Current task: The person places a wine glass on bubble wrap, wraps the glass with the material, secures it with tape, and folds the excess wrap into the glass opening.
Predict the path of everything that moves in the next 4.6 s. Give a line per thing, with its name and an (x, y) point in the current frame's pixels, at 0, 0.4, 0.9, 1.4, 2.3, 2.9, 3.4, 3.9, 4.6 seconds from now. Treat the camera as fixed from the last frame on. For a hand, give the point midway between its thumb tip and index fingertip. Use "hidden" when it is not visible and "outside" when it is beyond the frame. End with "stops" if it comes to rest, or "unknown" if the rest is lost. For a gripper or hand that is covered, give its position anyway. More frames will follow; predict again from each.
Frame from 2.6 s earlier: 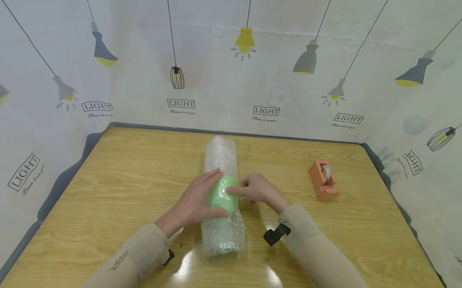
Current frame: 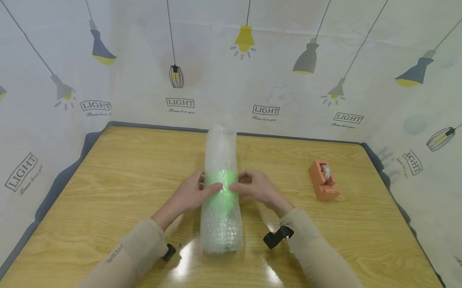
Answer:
green glass in bubble wrap: (221, 192) (226, 178) (230, 167) (234, 163) (234, 166) (233, 167) (233, 167) (232, 169) (230, 170)
left hand: (218, 174) (223, 163) (226, 159) (228, 157) (228, 163) (225, 159) (222, 154) stops
right hand: (234, 181) (238, 170) (243, 164) (246, 163) (246, 168) (245, 154) (243, 154) (242, 156) (241, 159)

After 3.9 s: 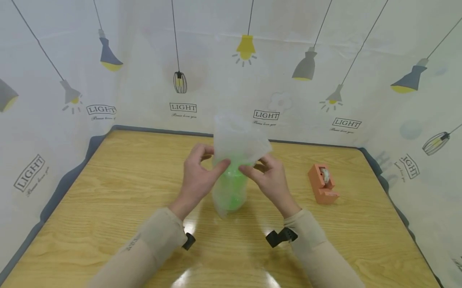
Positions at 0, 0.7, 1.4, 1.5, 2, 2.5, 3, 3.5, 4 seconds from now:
left hand: (225, 157) (224, 159) (222, 158) (222, 158) (225, 160) (227, 153) (229, 161) (227, 154) (233, 165)

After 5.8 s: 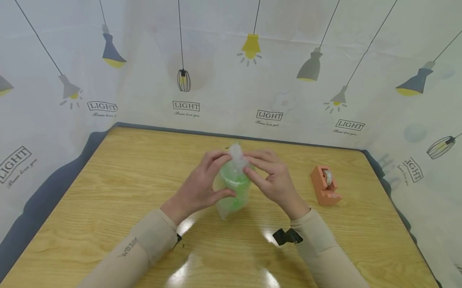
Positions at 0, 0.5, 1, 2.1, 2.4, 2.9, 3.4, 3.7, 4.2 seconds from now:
left hand: (234, 175) (238, 177) (239, 179) (239, 185) (239, 186) (240, 186) (235, 178) (230, 175) (232, 173)
right hand: (244, 163) (243, 167) (244, 169) (242, 172) (243, 175) (244, 175) (247, 174) (242, 170) (243, 169)

